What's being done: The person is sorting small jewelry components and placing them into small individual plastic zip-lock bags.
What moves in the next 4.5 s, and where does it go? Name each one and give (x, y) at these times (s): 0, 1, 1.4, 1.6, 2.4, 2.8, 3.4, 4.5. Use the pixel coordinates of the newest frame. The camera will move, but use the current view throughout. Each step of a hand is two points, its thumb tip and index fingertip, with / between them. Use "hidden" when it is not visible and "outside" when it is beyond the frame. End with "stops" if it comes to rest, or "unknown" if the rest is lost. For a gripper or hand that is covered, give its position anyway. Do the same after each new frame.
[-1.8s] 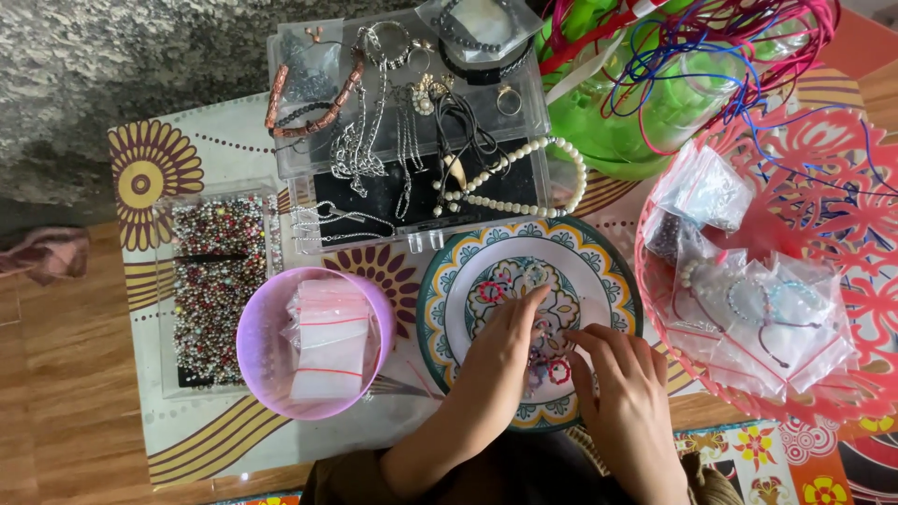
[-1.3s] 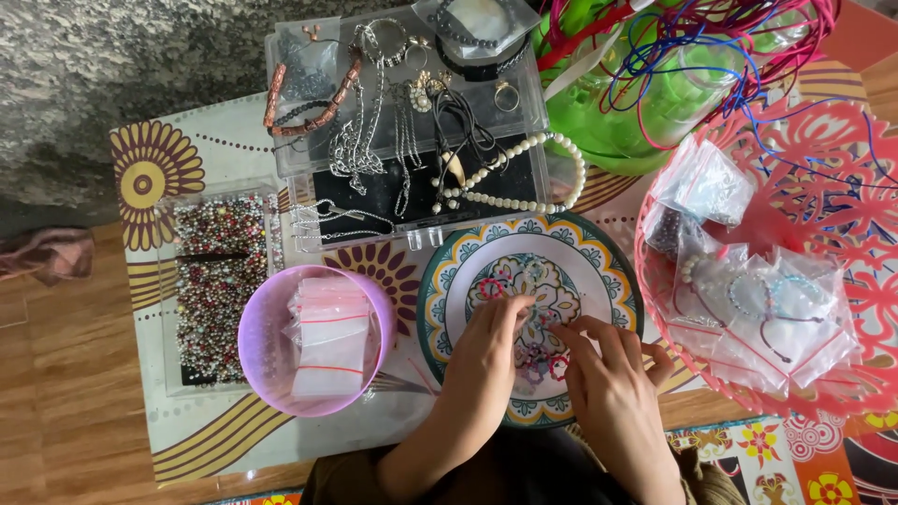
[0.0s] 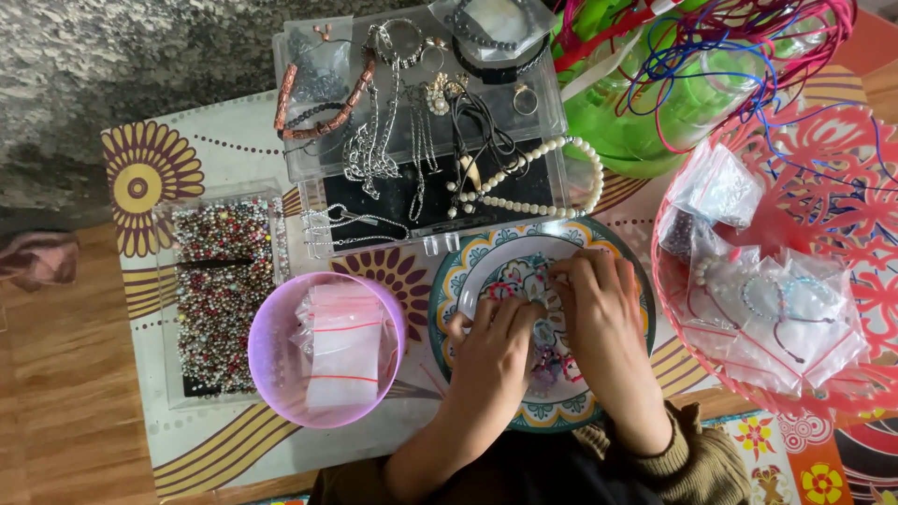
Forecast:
red and white beaded ring: (501, 292) (501, 292) (501, 292) (501, 292) (501, 292) (501, 306) (511, 319) hidden
cream beaded ring: (536, 290) (538, 337) (553, 353) (553, 366) hidden hidden hidden hidden
light blue beaded ring: hidden (581, 338) (571, 351) (566, 359) (556, 329) (521, 297) hidden hidden
left hand: (523, 341)/(542, 313) (521, 343)/(520, 332) (539, 361)/(535, 354) (547, 373)/(544, 362) (500, 355)/(501, 325) (525, 363)/(503, 320) (525, 371)/(515, 331) (500, 352)/(512, 327)
right hand: (558, 287)/(557, 268) (591, 337)/(592, 336) (584, 355)/(582, 352) (577, 360)/(578, 358) (564, 332)/(566, 326) (524, 296)/(537, 292) (537, 336)/(511, 304) (595, 368)/(578, 351)

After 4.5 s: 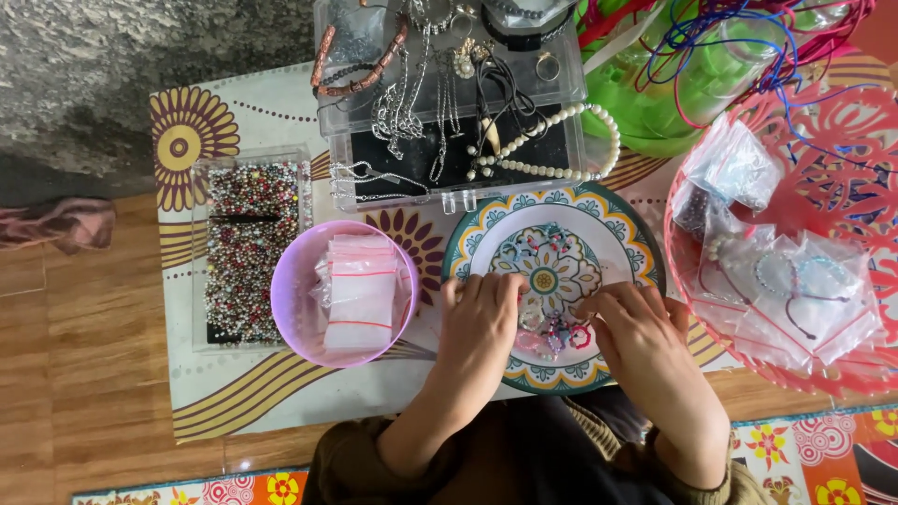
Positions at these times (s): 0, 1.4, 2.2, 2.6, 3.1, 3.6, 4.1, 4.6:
red and white beaded ring: hidden (560, 309) (586, 264) (580, 258) (572, 263) stops
hot pink beaded ring: (579, 335) (579, 335) (579, 335) (579, 335) (579, 335) (579, 335) (598, 301) (595, 299)
left hand: (508, 310)/(520, 284) (544, 315)/(559, 278) (566, 281)/(572, 265) (566, 297)/(567, 284) (518, 317)/(540, 295) (523, 337)/(540, 324) (537, 331)/(550, 325) (530, 354)/(549, 346)
right hand: (599, 331)/(583, 313) (576, 320)/(566, 304) (598, 270)/(598, 262) (606, 281)/(595, 254) (590, 310)/(592, 285) (589, 326)/(580, 310) (610, 299)/(601, 283) (606, 296)/(596, 287)

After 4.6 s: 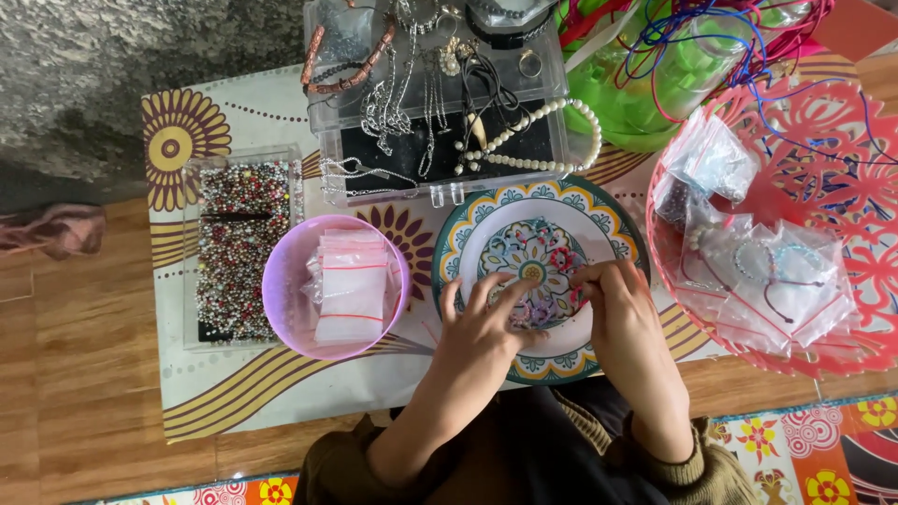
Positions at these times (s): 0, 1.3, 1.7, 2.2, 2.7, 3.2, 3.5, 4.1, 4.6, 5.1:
hot pink beaded ring: (577, 293) (550, 300) (539, 306) (558, 320) (564, 307) (534, 307) (538, 306) stops
pale pink beaded ring: hidden hidden hidden (535, 322) (496, 302) (503, 309) (504, 305) (508, 295) (511, 286) (533, 299)
left hand: (516, 349)/(535, 341) (541, 326)/(535, 301) (529, 314)/(524, 307) (525, 325)/(534, 327) (497, 313)/(489, 307) (501, 320)/(489, 313) (474, 311)/(484, 283) (476, 306)/(473, 295) (514, 287)/(501, 288) (520, 313)/(522, 280)
right hand: (587, 290)/(577, 282) (546, 313)/(550, 288) (565, 306)/(550, 287) (554, 328)/(557, 321) (559, 318)/(571, 310) (535, 319)/(540, 307) (538, 316)/(540, 304) (543, 313)/(542, 303) (543, 301)/(537, 296) (545, 314)/(545, 300)

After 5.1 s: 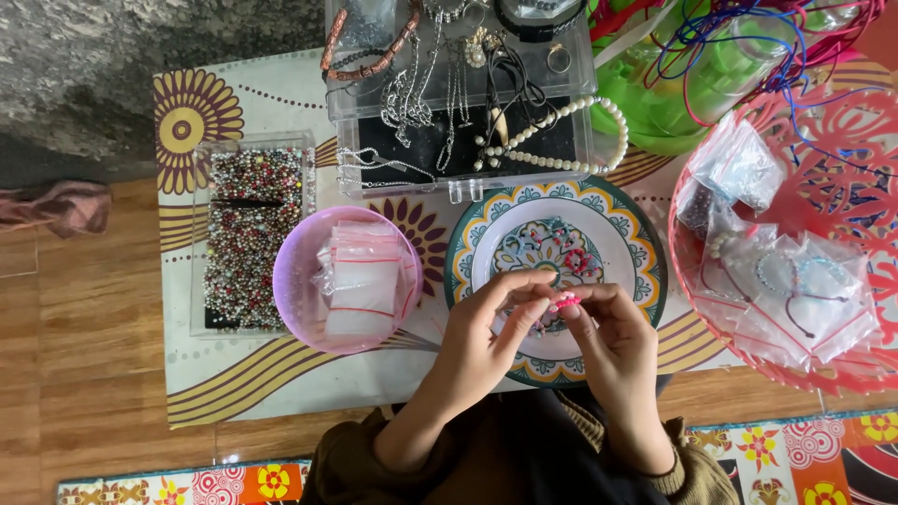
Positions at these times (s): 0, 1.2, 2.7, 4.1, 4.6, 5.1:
hot pink beaded ring: (564, 303) (602, 280) hidden hidden hidden hidden
purple beaded ring: hidden hidden hidden (536, 301) (536, 300) (552, 279)
left hand: (546, 310)/(549, 275) (566, 292)/(575, 272) (508, 281)/(497, 275) (525, 305)/(525, 276) (530, 306)/(532, 276) (527, 311)/(507, 273)
right hand: (567, 311)/(567, 297) (609, 293)/(614, 272) (574, 307)/(577, 274) (549, 305)/(547, 284) (548, 305)/(544, 295) (562, 289)/(566, 277)

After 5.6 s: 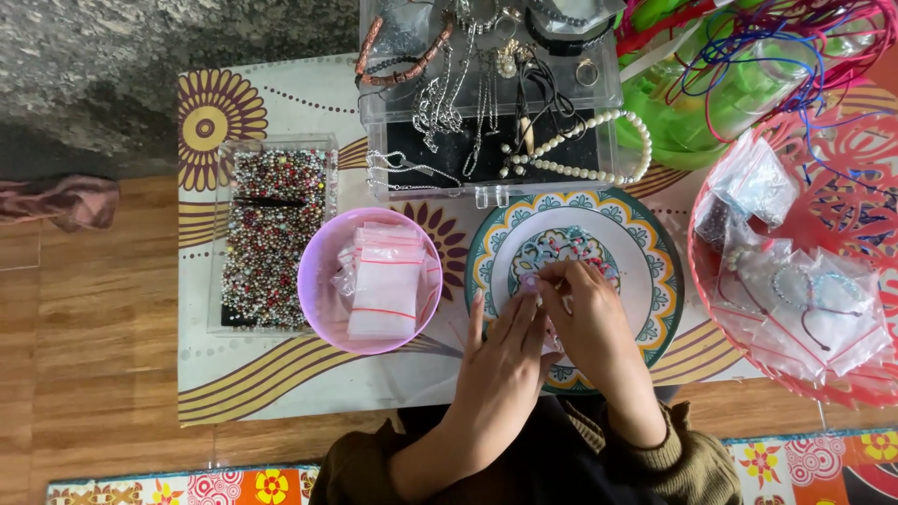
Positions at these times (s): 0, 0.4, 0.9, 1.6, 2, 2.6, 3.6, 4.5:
left hand: (554, 353)/(537, 308) (553, 352)/(538, 309) (553, 342)/(544, 311) (510, 338)/(525, 310) (511, 339)/(529, 301) (527, 343)/(533, 329) (577, 339)/(567, 341) (544, 299)/(532, 290)
right hand: (541, 290)/(544, 279) (536, 283)/(539, 269) (576, 292)/(576, 269) (569, 357)/(566, 339) (558, 374)/(569, 360) (592, 324)/(589, 318) (592, 329)/(588, 334) (587, 304)/(597, 295)

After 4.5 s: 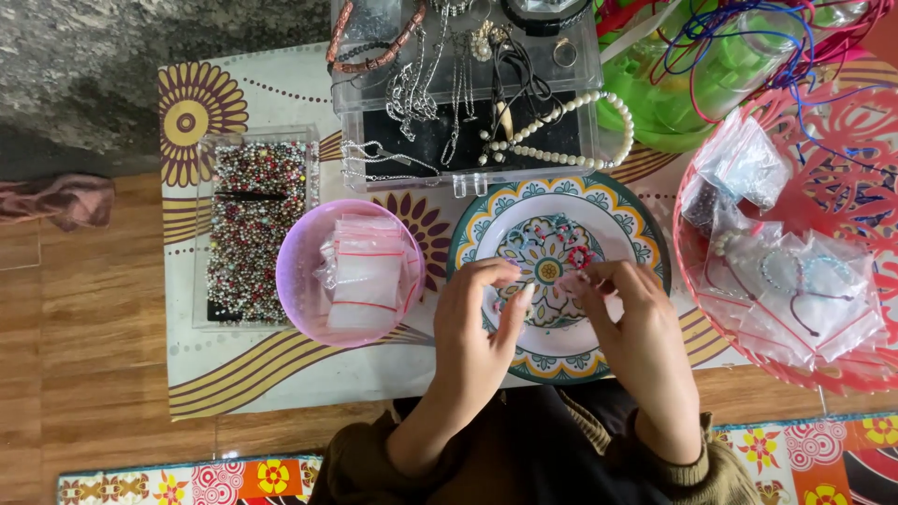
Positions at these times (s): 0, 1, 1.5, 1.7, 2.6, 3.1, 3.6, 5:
white beaded ring: hidden (524, 302) (524, 302) (529, 304) (550, 312) (566, 294) (563, 290) (558, 292)
left hand: (529, 285)/(518, 276) (512, 294)/(514, 272) (500, 306)/(499, 279) (499, 313)/(500, 283) (546, 334)/(536, 292) (529, 294)/(533, 252) (508, 287)/(529, 257) (509, 326)/(521, 314)
right hand: (578, 290)/(589, 281) (571, 258)/(587, 224) (523, 322)/(518, 284) (527, 322)/(529, 299) (570, 318)/(552, 294) (573, 302)/(565, 287) (564, 296)/(569, 281) (609, 326)/(613, 322)

